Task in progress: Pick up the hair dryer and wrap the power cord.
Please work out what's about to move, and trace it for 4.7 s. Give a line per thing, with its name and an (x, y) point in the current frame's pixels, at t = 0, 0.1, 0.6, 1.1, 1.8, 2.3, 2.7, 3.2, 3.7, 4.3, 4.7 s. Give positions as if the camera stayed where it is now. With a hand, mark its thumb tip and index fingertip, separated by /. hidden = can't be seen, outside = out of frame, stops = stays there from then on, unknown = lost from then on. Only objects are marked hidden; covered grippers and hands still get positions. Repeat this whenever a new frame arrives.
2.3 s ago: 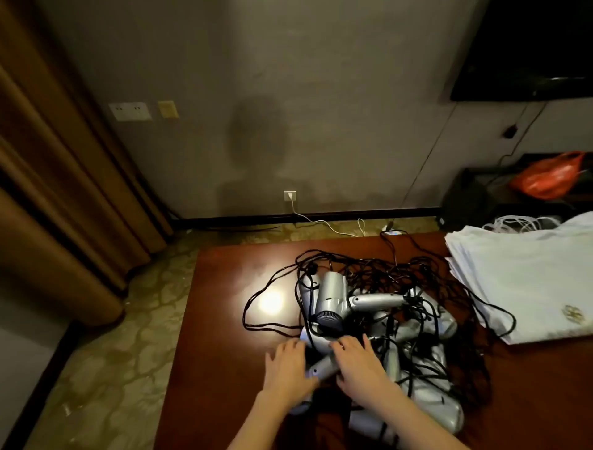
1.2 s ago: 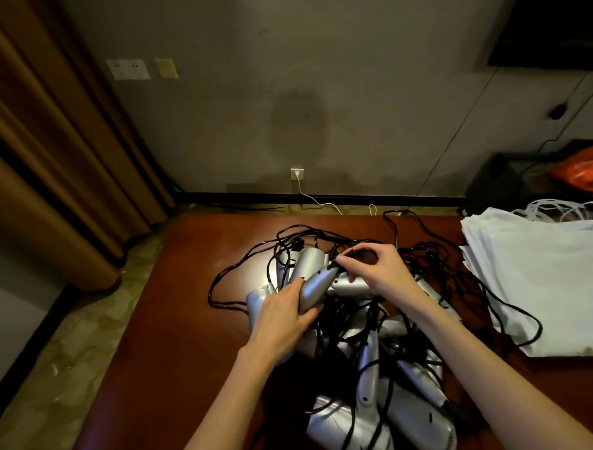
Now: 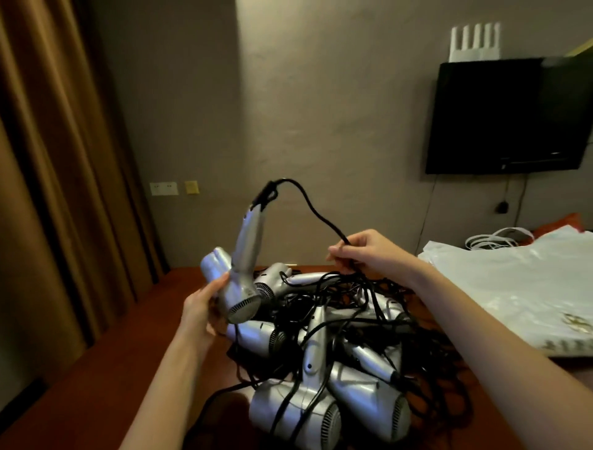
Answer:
silver hair dryer with black cord: (238, 276) (238, 269) (308, 245) (305, 240) (261, 226) (267, 214) (275, 243) (239, 217) (276, 257) (291, 237) (284, 243)
left hand: (229, 277)/(238, 278) (232, 265)/(243, 264) (297, 241)/(325, 241) (288, 227)/(318, 236) (259, 211)/(276, 217) (258, 202)/(300, 212) (273, 229)/(306, 242) (220, 203)/(247, 201) (263, 239)/(260, 250) (277, 227)/(285, 237) (278, 227)/(291, 240)
right hand: (329, 251)/(327, 262) (333, 257)/(335, 280) (328, 207)/(320, 232) (323, 259)/(323, 259) (350, 260)/(348, 264) (315, 185)/(310, 189) (309, 236)/(297, 249) (312, 283)/(321, 302) (376, 239)/(369, 236) (338, 225)/(319, 225) (303, 250)/(304, 272)

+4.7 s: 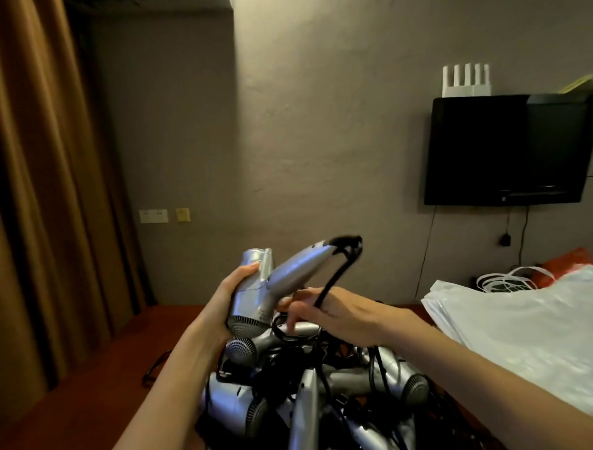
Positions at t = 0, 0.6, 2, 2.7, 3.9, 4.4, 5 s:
silver hair dryer with black cord: (266, 289) (268, 313) (288, 330) (289, 330) (285, 322) (267, 317) (285, 322)
left hand: (261, 269)/(276, 283) (266, 287)/(250, 288) (286, 302)/(279, 288) (286, 305)/(286, 294) (281, 300)/(281, 293) (261, 294)/(252, 286) (279, 298)/(279, 287)
right hand: (288, 301)/(290, 328) (328, 290)/(339, 296) (359, 296)/(347, 309) (347, 333)/(381, 331) (363, 317)/(386, 329) (339, 312)/(326, 313) (366, 346)/(392, 347)

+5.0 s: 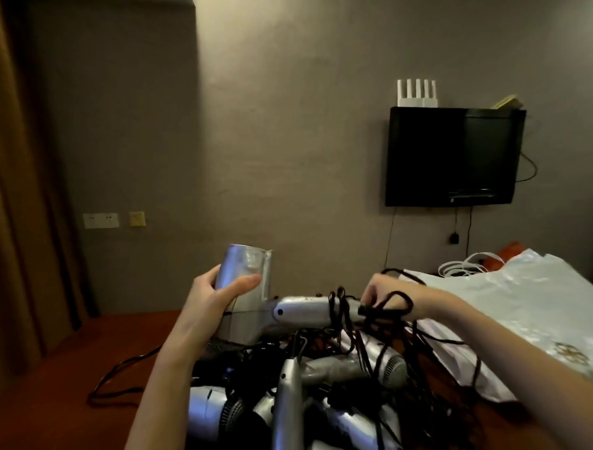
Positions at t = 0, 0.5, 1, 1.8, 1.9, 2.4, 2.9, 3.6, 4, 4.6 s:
silver hair dryer with black cord: (264, 309) (255, 304) (262, 302) (275, 286) (278, 284) (274, 281) (286, 301) (283, 318) (288, 316) (263, 302)
left hand: (259, 279)/(257, 273) (255, 280)/(246, 266) (263, 275)/(250, 262) (275, 258)/(256, 254) (272, 259)/(258, 251) (260, 254)/(258, 261) (280, 270)/(282, 276) (285, 289)/(272, 274) (336, 339)/(335, 279) (339, 287)/(329, 264)
right hand: (350, 328)/(375, 327) (354, 278)/(352, 297) (349, 270)/(356, 267) (337, 289)/(311, 291) (337, 272)/(311, 281) (324, 273)/(348, 330) (369, 310)/(387, 314) (351, 293)/(360, 301) (345, 291)/(348, 297) (367, 308)/(355, 299)

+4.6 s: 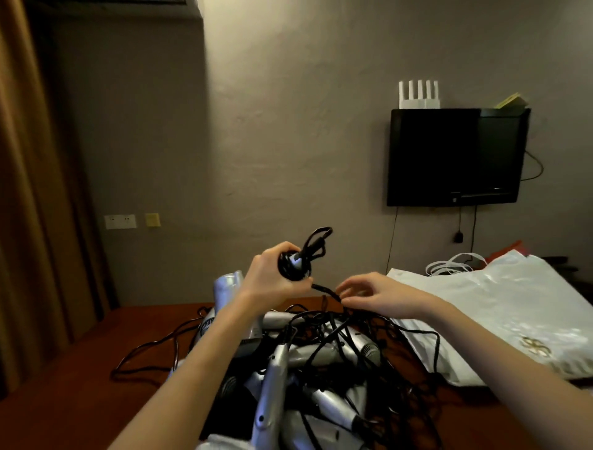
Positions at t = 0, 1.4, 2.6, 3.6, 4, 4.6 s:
silver hair dryer with black cord: (250, 295) (264, 313) (240, 287) (275, 285) (238, 270) (283, 301)
left hand: (314, 283)/(306, 264) (309, 270)/(316, 256) (293, 258)/(293, 243) (331, 246)/(325, 229) (287, 221)/(280, 202) (350, 279)/(343, 258)
right hand: (339, 302)/(331, 294) (307, 239)/(306, 247) (357, 277)/(350, 276) (334, 284)/(327, 270) (350, 330)/(355, 337) (325, 254)/(323, 265)

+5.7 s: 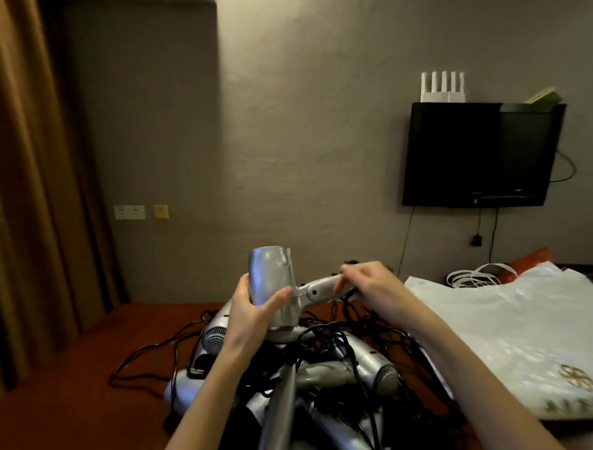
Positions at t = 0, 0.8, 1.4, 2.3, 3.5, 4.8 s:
silver hair dryer with black cord: (290, 294) (285, 313) (276, 295) (262, 319) (267, 328) (260, 291)
left hand: (291, 292)/(274, 276) (280, 303)/(279, 290) (268, 286)/(270, 288) (259, 308)/(249, 296) (260, 316)/(260, 290) (253, 281)/(255, 285)
right hand: (339, 262)/(333, 292) (330, 254)/(342, 266) (338, 326)/(338, 343) (326, 313)/(312, 330) (321, 298)/(326, 315) (325, 320)/(320, 334)

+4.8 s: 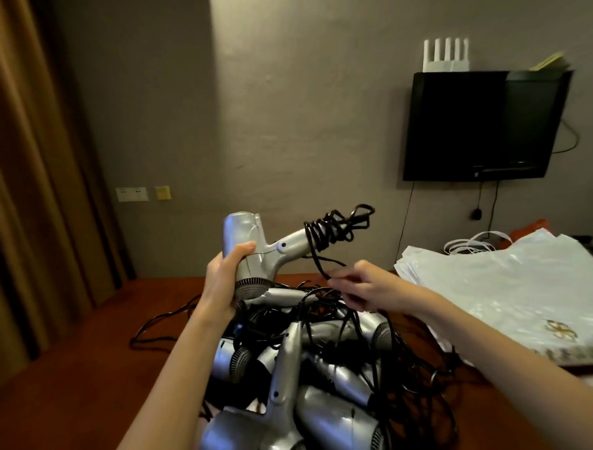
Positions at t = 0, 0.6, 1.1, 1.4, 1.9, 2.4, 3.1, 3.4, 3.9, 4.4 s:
silver hair dryer with black cord: (266, 256) (274, 279) (264, 269) (266, 273) (267, 278) (281, 258) (282, 275) (274, 271) (280, 262) (264, 263)
left hand: (260, 245)/(261, 252) (270, 267)/(268, 257) (260, 257)/(254, 255) (262, 264)/(259, 263) (256, 269)/(257, 268) (271, 251)/(271, 253) (280, 269)/(269, 249) (273, 264)/(259, 247) (280, 257)/(263, 239) (255, 256)/(249, 250)
right hand: (327, 280)/(322, 293) (330, 251)/(332, 270) (317, 287)/(324, 310) (337, 292)/(343, 319) (360, 299)/(379, 335) (320, 303)/(339, 336) (342, 263)/(340, 278) (347, 272)/(343, 271) (338, 279)/(334, 280) (345, 281)/(336, 294)

